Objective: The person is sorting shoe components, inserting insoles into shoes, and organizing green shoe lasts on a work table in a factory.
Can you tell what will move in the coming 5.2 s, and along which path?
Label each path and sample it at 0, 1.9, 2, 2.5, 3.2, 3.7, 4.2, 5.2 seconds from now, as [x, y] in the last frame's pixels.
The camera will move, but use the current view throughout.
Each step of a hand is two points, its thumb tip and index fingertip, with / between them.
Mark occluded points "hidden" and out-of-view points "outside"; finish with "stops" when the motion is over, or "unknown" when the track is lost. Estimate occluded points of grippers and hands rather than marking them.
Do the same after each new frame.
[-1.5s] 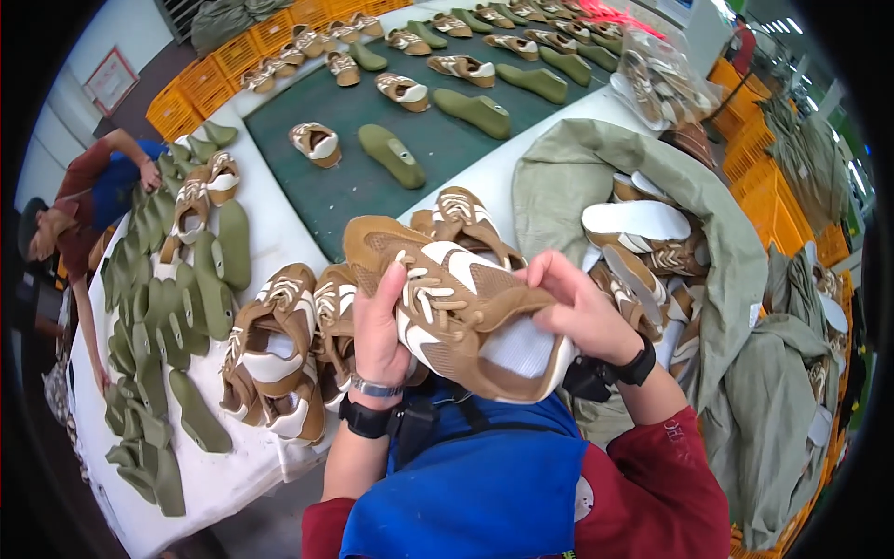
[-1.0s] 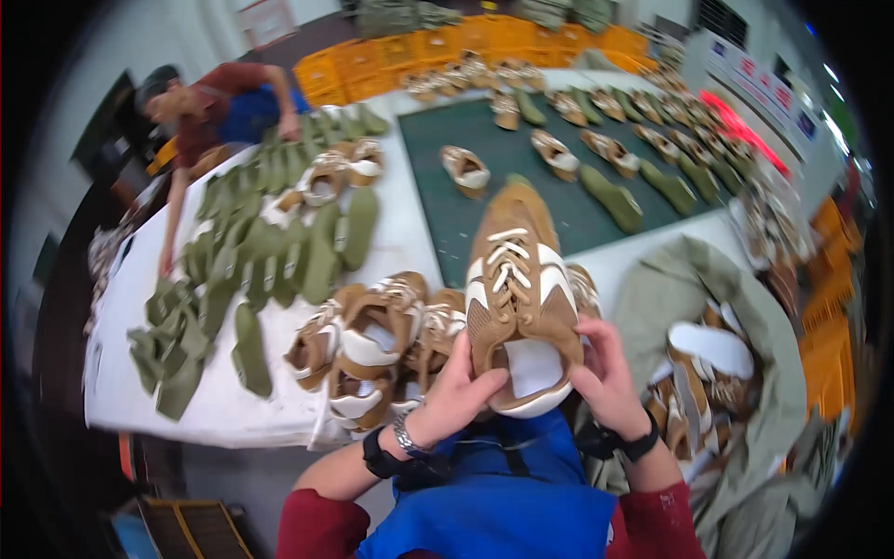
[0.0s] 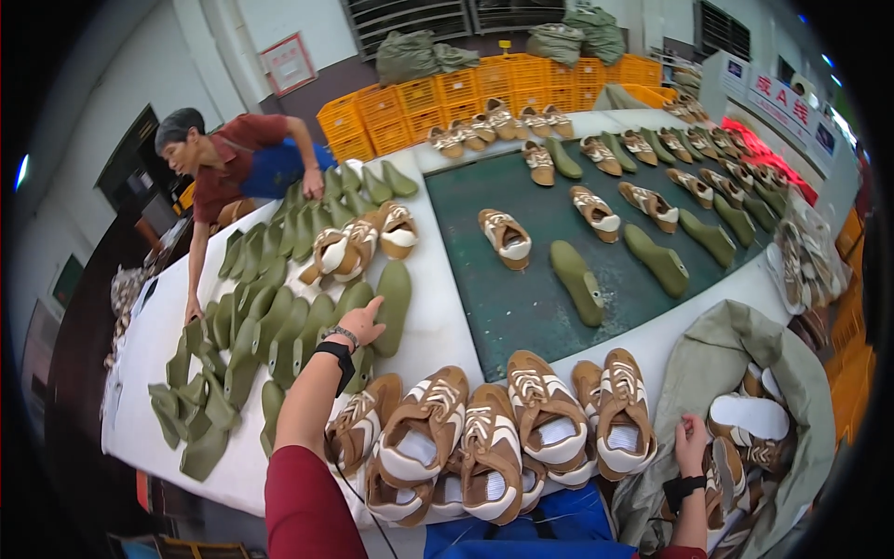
green shoe last: [393, 307] [511, 298] stops
brown and white sneaker upper: hidden hidden hidden hidden [734, 484] [681, 443] [740, 359] [702, 384]
grey-green woven sack: [740, 426] [740, 426] [740, 426] [740, 426] [740, 426] [740, 426] [740, 426] [727, 468]
left hand: [381, 330]/[378, 300] [579, 545]/[594, 515] [580, 537]/[593, 506] [604, 546]/[617, 519] [624, 547]/[652, 507] [639, 515]/[636, 455] [618, 524]/[636, 476] [688, 426]/[694, 420]
right hand: [681, 428]/[685, 420] [653, 389]/[660, 365] [639, 384]/[645, 360] [581, 364]/[585, 343] [766, 477]/[762, 462] [701, 476]/[724, 426] [711, 434]/[724, 420] [716, 461]/[719, 451]

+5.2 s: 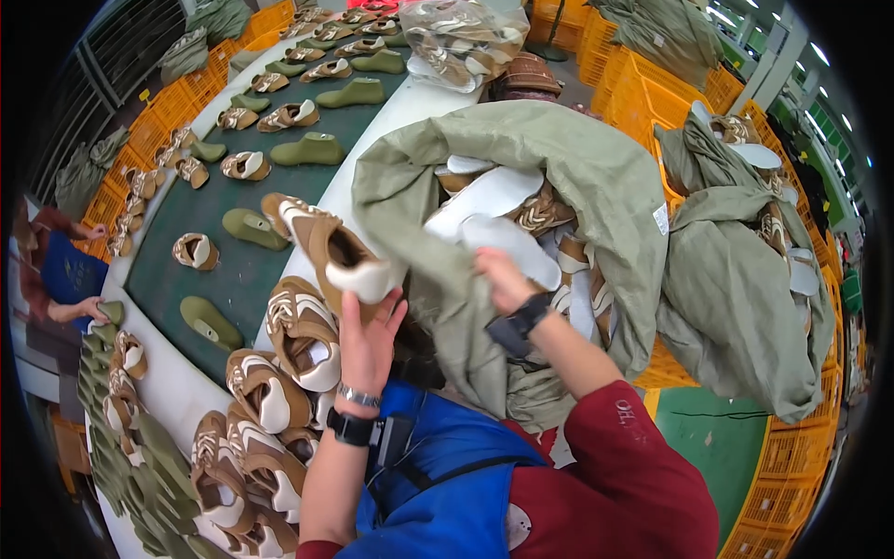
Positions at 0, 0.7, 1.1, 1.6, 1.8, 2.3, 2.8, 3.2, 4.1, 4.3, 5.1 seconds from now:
brown and white sneaker upper: [328, 252] [345, 233] [354, 222] [354, 222] [354, 222] [323, 253] [182, 275] [177, 545] [158, 346] [170, 330] [160, 316]
grey-green woven sack: [510, 259] [484, 266] [510, 259] [496, 246] [500, 240] [425, 285] stops
left hand: [345, 298]/[370, 278] [430, 351]/[432, 327] [436, 361]/[460, 367] [443, 366]/[444, 391] [448, 371]/[435, 402] [428, 438]/[413, 407] [291, 532]/[271, 502] [185, 537]/[180, 507] outside outside [225, 556]/[213, 551]
right hand: [478, 269]/[470, 260] [460, 248]/[437, 213] [548, 120]/[547, 117] [509, 79]/[509, 81] [421, 213]/[419, 193] [393, 236]/[394, 207] [246, 220]/[241, 205] [180, 469]/[174, 456] [179, 329]/[178, 318] [189, 319]/[182, 313] [400, 124]/[386, 117]

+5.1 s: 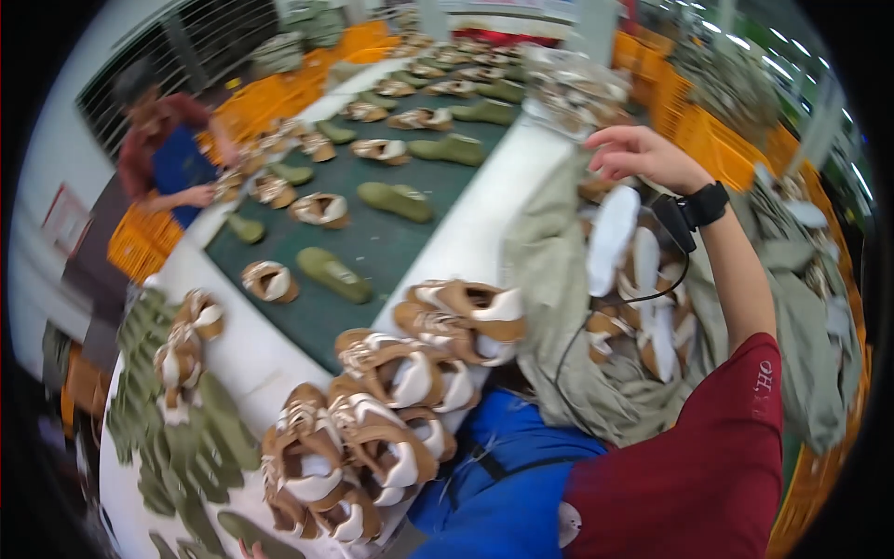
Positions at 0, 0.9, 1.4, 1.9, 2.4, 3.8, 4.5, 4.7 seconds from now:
brown and white sneaker upper: [612, 238] [602, 229] [509, 256] [476, 276] stops
brown and white sneaker upper: [468, 306] [468, 306] [462, 292] [474, 309] [463, 324] hidden hidden hidden
brown and white sneaker upper: hidden [654, 273] [654, 273] [654, 273] [654, 273] [518, 325] [519, 340] [514, 334]
brown and white sneaker upper: hidden hidden hidden hidden hidden [676, 256] [673, 282] [641, 277]
left hand: [250, 525]/[235, 516] [521, 396]/[518, 350] [513, 328]/[495, 294] [510, 354]/[509, 325] [497, 364]/[492, 337] [526, 385]/[511, 351] [516, 403]/[510, 364] [510, 400]/[507, 362]
right hand: [614, 162]/[596, 153] [608, 273]/[609, 269] [559, 270]/[547, 265] [524, 310]/[517, 286] [521, 366]/[517, 319] [584, 390]/[574, 364] [701, 247]/[692, 244] [657, 224]/[654, 216]

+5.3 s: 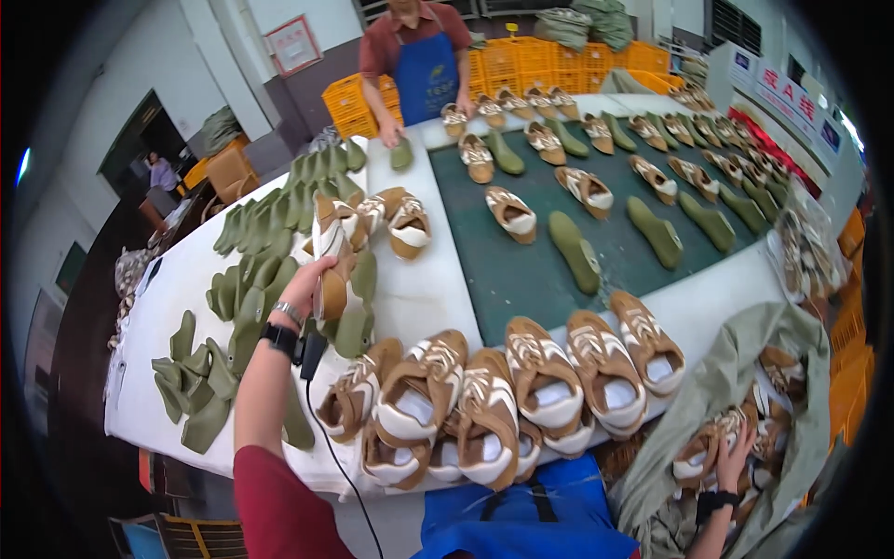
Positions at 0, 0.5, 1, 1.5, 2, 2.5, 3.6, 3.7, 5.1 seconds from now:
brown and white sneaker upper: [331, 256] [296, 226] [305, 241] stops
brown and white sneaker upper: [710, 447] [710, 452] [708, 440] [709, 440] [712, 438] [710, 440] [469, 419] [475, 417] [608, 370]
green shoe last: [358, 307] [358, 307] [357, 293] [456, 265] [493, 278] [496, 269] stops
green shoe last: [295, 416] [295, 416] [295, 416] [295, 416] [295, 416] [295, 416] [295, 416] [295, 416] [352, 298]
left hand: [330, 257]/[339, 266] [342, 270]/[325, 263] [376, 339]/[351, 287] [450, 259]/[455, 262] [502, 293]/[497, 284] [452, 287]/[442, 269] [419, 452]/[387, 415] [386, 435]/[353, 404] [325, 297]/[327, 301]
right hand: [727, 443]/[745, 422] [729, 440]/[743, 424] [722, 436]/[736, 418] [718, 444]/[733, 428] [717, 453]/[733, 435] [718, 441]/[733, 424] [537, 473]/[533, 448] [544, 469]/[542, 444] [629, 447]/[644, 426]

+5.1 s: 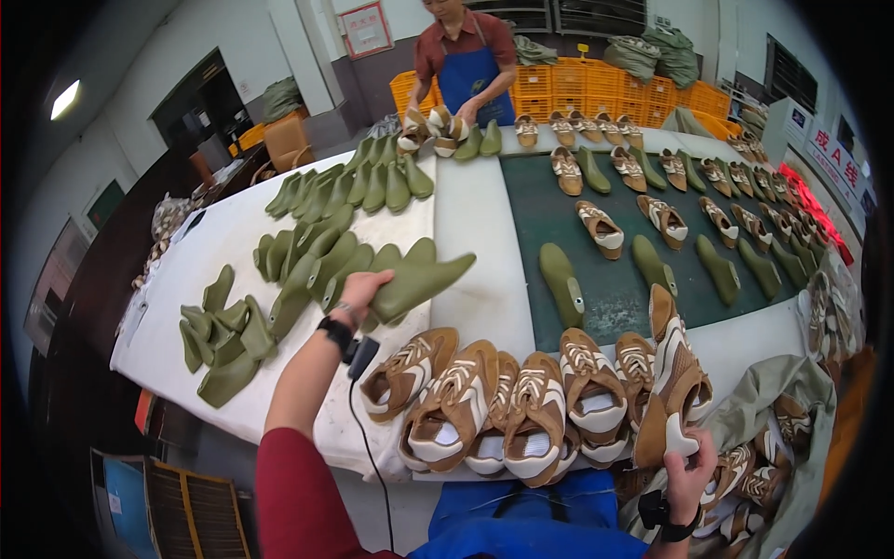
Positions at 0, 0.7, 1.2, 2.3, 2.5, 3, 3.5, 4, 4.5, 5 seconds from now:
brown and white sneaker upper: [670, 380] [694, 375] [680, 381] [692, 371] [706, 372] [685, 353] [685, 372] [667, 337] [646, 286] [571, 249]
green shoe last: [419, 284] [455, 218] [450, 190] stops
green shoe last: [331, 263] [331, 263] [331, 263] [331, 263] [339, 264] [400, 284] [408, 287] stops
green shoe last: [293, 296] [293, 296] [293, 296] [293, 296] [293, 296] [293, 296] [315, 308] [379, 300] stops
left hand: [396, 277]/[394, 281] [457, 239]/[443, 207] [353, 275]/[331, 262] [378, 285]/[365, 266] [334, 281]/[321, 264] [391, 300]/[380, 281] [308, 323]/[295, 315] [378, 324]/[371, 324] [285, 391]/[284, 384] [313, 415]/[299, 408]
right hand: [667, 458]/[681, 441] [694, 445]/[704, 428] [688, 443]/[699, 428] [699, 429]/[710, 418] [711, 421]/[722, 416] [689, 410]/[705, 397] [695, 431]/[706, 418] [670, 416]/[691, 397] [670, 334]/[678, 308] [577, 260]/[585, 245]

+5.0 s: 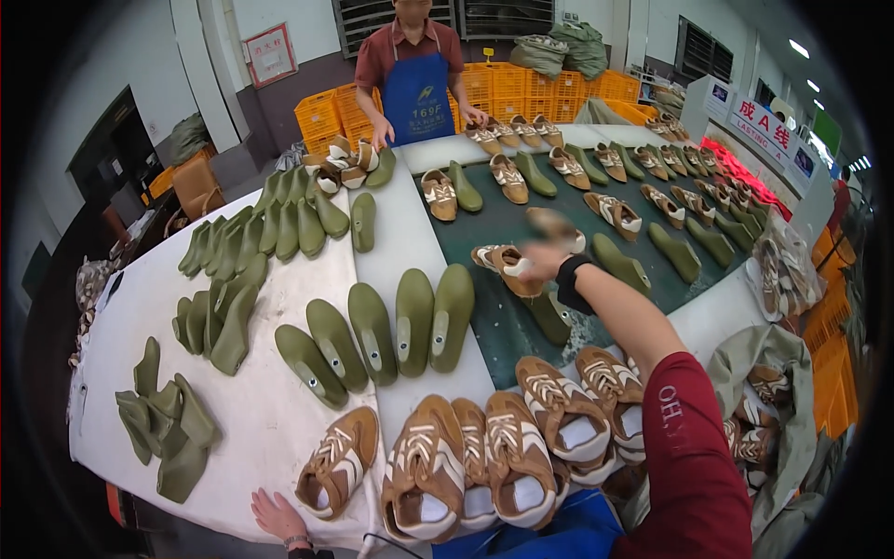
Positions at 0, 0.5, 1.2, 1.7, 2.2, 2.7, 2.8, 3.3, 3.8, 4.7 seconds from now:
brown and white sneaker upper: [615, 400] [615, 400] [603, 383] [621, 405] stops
brown and white sneaker upper: hidden hidden [720, 444] [720, 444] [718, 453] [736, 378] [696, 362] [658, 386] stops
brown and white sneaker upper: hidden hidden [776, 385] [776, 385] [776, 385] [776, 385] [776, 385] [768, 378] [811, 349] [676, 354]
left hand: [276, 497]/[259, 492] [275, 493]/[259, 488] [297, 483]/[284, 457] [575, 443]/[562, 426] [567, 512]/[585, 470] [529, 496]/[530, 463] [526, 495]/[525, 463] [532, 491]/[529, 461] [523, 489]/[528, 459] [546, 492]/[535, 459]
right hand: [519, 281]/[524, 262] [542, 271]/[527, 252] [623, 426]/[626, 406] [648, 456]/[654, 435] [689, 488]/[698, 481] [754, 429]/[754, 417] [711, 425]/[713, 411] [770, 383]/[775, 367] [821, 350]/[823, 339] [699, 380]/[700, 380]

